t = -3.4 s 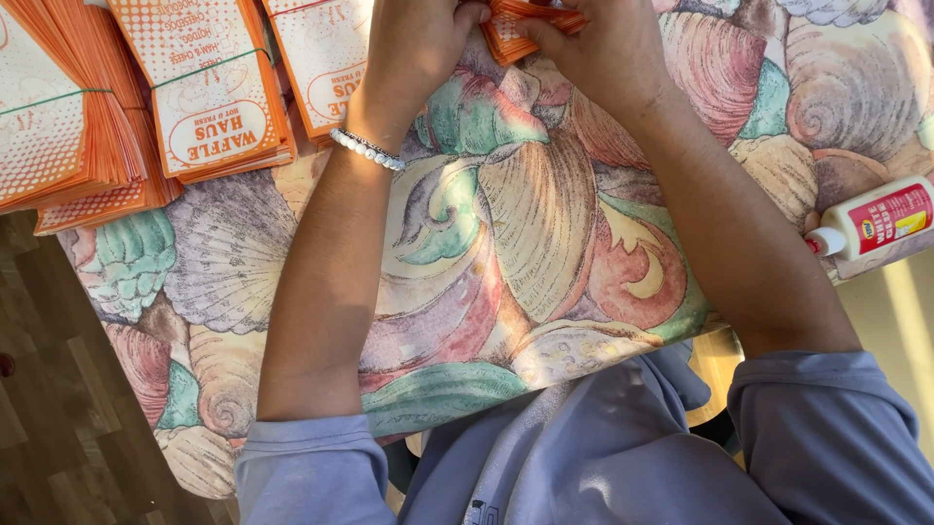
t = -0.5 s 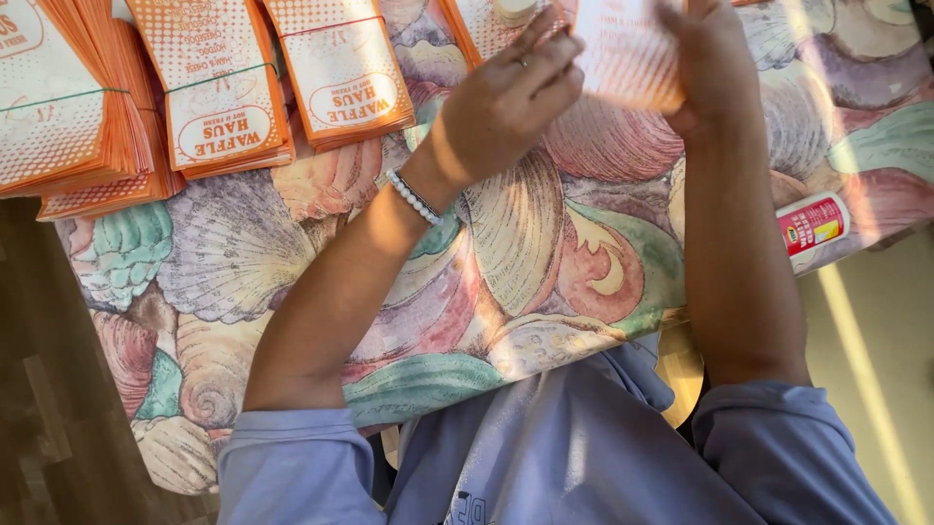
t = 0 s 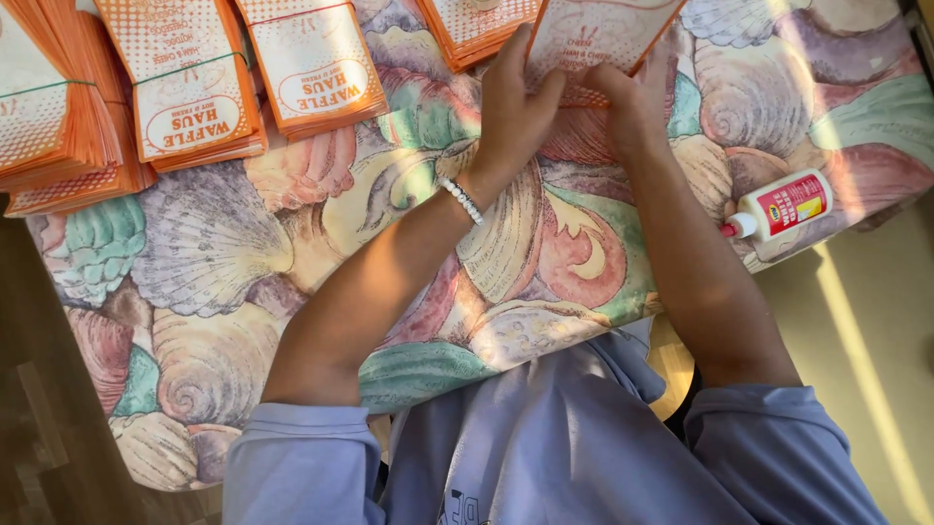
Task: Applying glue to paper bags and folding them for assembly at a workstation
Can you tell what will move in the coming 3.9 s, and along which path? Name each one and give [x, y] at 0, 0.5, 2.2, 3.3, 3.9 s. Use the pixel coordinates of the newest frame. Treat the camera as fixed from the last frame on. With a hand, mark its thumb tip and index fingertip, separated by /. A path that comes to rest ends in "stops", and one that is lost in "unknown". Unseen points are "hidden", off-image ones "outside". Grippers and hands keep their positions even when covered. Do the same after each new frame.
thin stack of orange and white paper bags: [598, 41] [627, 49] [559, 70] [569, 84] [569, 84]
left hand: [567, 65]/[562, 36] [517, 65]/outside [496, 76]/[466, 39] [565, 187]/[567, 191] [580, 235]/[578, 220]
right hand: [586, 78]/[617, 26] [625, 64]/[654, 11] [558, 76]/outside [612, 233]/[613, 196] [606, 210]/[640, 181]

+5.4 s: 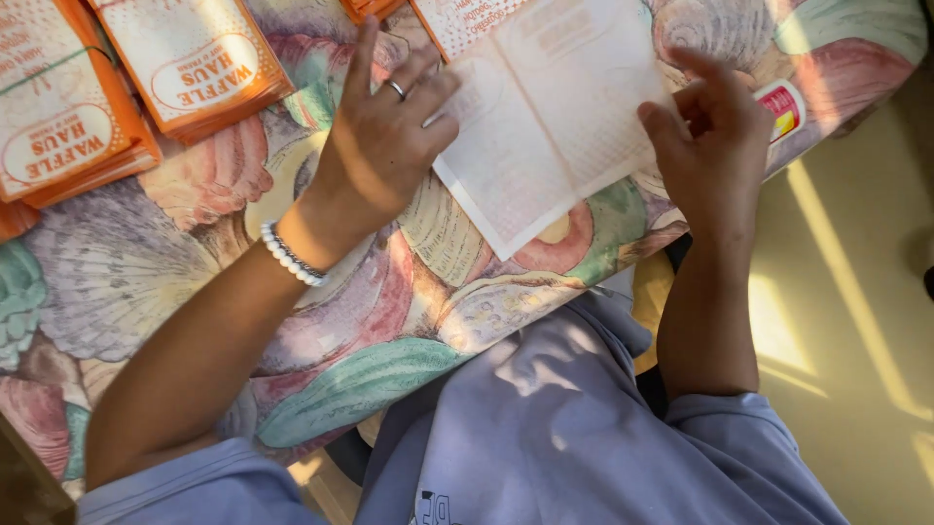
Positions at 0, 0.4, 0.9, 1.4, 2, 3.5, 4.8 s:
white glue bottle with red nozzle: [779, 111] [779, 111] [742, 118] [694, 211] [652, 182] [595, 215] [748, 176]
single Waffle Haus paper bag: [547, 117] [544, 133] [533, 163] [574, 121] [582, 113] [579, 120] [585, 131]
left hand: [429, 117]/[442, 128] [559, 187]/[583, 162] [539, 209]/[573, 148] [574, 181]/[604, 148] [525, 227]/[596, 170] [523, 228]/[593, 169] [550, 227]/[608, 166]
right hand: [653, 111]/[678, 57] [660, 114]/[695, 77] [730, 115]/[744, 105] [677, 208]/[761, 201] [625, 194]/[674, 178] [602, 209]/[629, 195] [758, 167]/[797, 170]

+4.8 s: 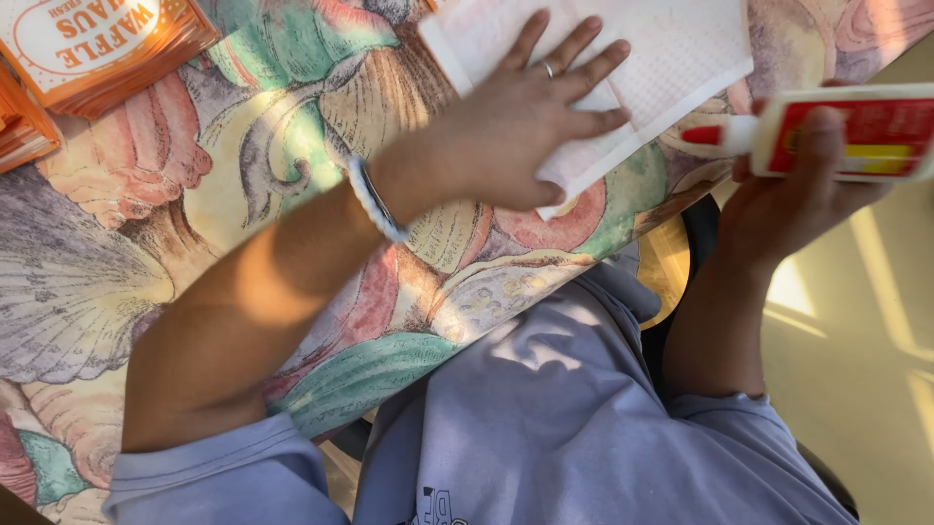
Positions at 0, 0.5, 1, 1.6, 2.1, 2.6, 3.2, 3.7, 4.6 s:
white glue bottle with red nozzle: [832, 136] [922, 162] [871, 164] [721, 182] [691, 200] [707, 195] [708, 195] [772, 165] [813, 133]
single Waffle Haus paper bag: [606, 73] [658, 92] [617, 88] [618, 95] [584, 96] stops
left hand: [562, 197]/[633, 117] [603, 146]/[654, 76] [586, 129]/[604, 55] [566, 166]/[600, 111] [551, 192]/[587, 122] stops
right hand: [822, 112]/[868, 113] [929, 148]/[916, 127] [824, 149]/[845, 131] [667, 163]/[703, 145] [659, 178]/[695, 161] [681, 170]/[722, 156] [690, 171]/[728, 155] [748, 145]/[809, 137] [793, 116]/[838, 108]

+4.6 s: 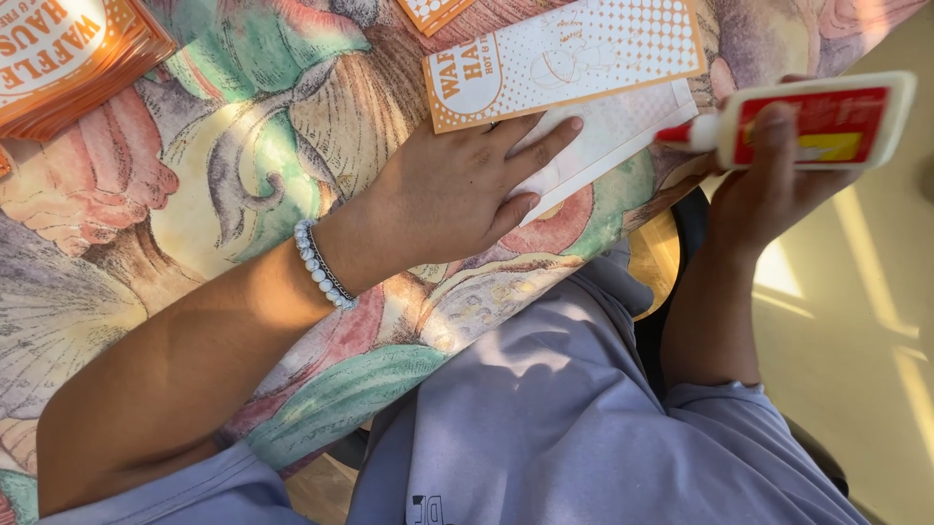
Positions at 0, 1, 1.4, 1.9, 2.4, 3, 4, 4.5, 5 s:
white glue bottle with red nozzle: [806, 125] [856, 1] [869, 4] stops
single Waffle Haus paper bag: [572, 99] [621, 122] [618, 106] [676, 163] [751, 165] [700, 188] [695, 220] [669, 133] [675, 161]
left hand: [538, 195]/[576, 120] [586, 231]/[545, 217] [581, 87]/outside [639, 166]/[625, 148] [742, 142]/[741, 86] [733, 126]/[730, 82] [732, 130]/[730, 110] outside [678, 86]/[673, 81]
right hand: [783, 106]/[829, 97] outside [840, 97]/[895, 78] [797, 154]/[885, 79] [726, 145]/outside [769, 104]/outside [779, 133]/outside [664, 188]/[856, 8] [711, 164]/[866, 3]

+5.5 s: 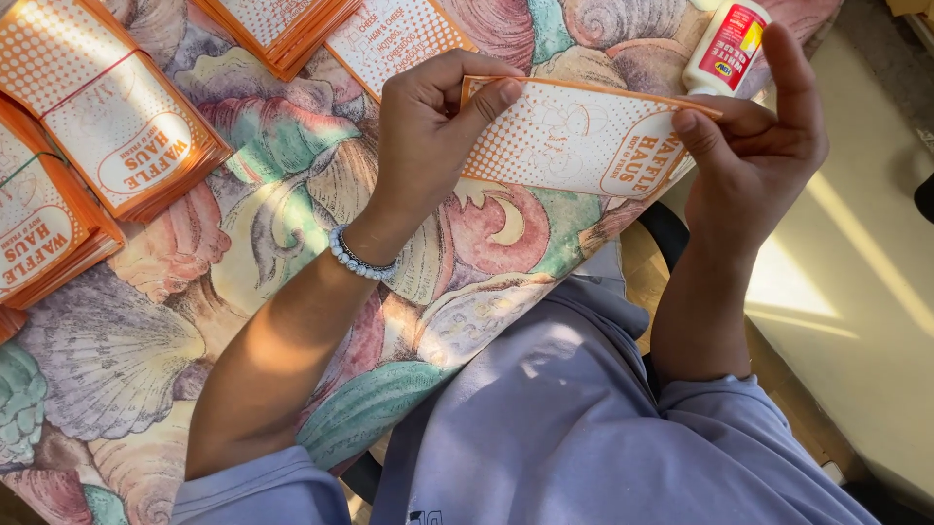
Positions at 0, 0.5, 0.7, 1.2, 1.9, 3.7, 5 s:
single Waffle Haus paper bag: [581, 140] [577, 149] [561, 156] [502, 162] [478, 183] hidden outside
left hand: [519, 86]/[518, 79] [510, 87]/[515, 98] [477, 119]/[475, 93] [512, 233]/[500, 159] [477, 236]/[474, 171] [522, 284]/[537, 241] [406, 103]/[387, 54]
right hand: [675, 113]/[779, 37] [680, 105]/[727, 62] [624, 88]/[627, 73] [526, 157]/[499, 139] [560, 128]/[526, 108] unknown

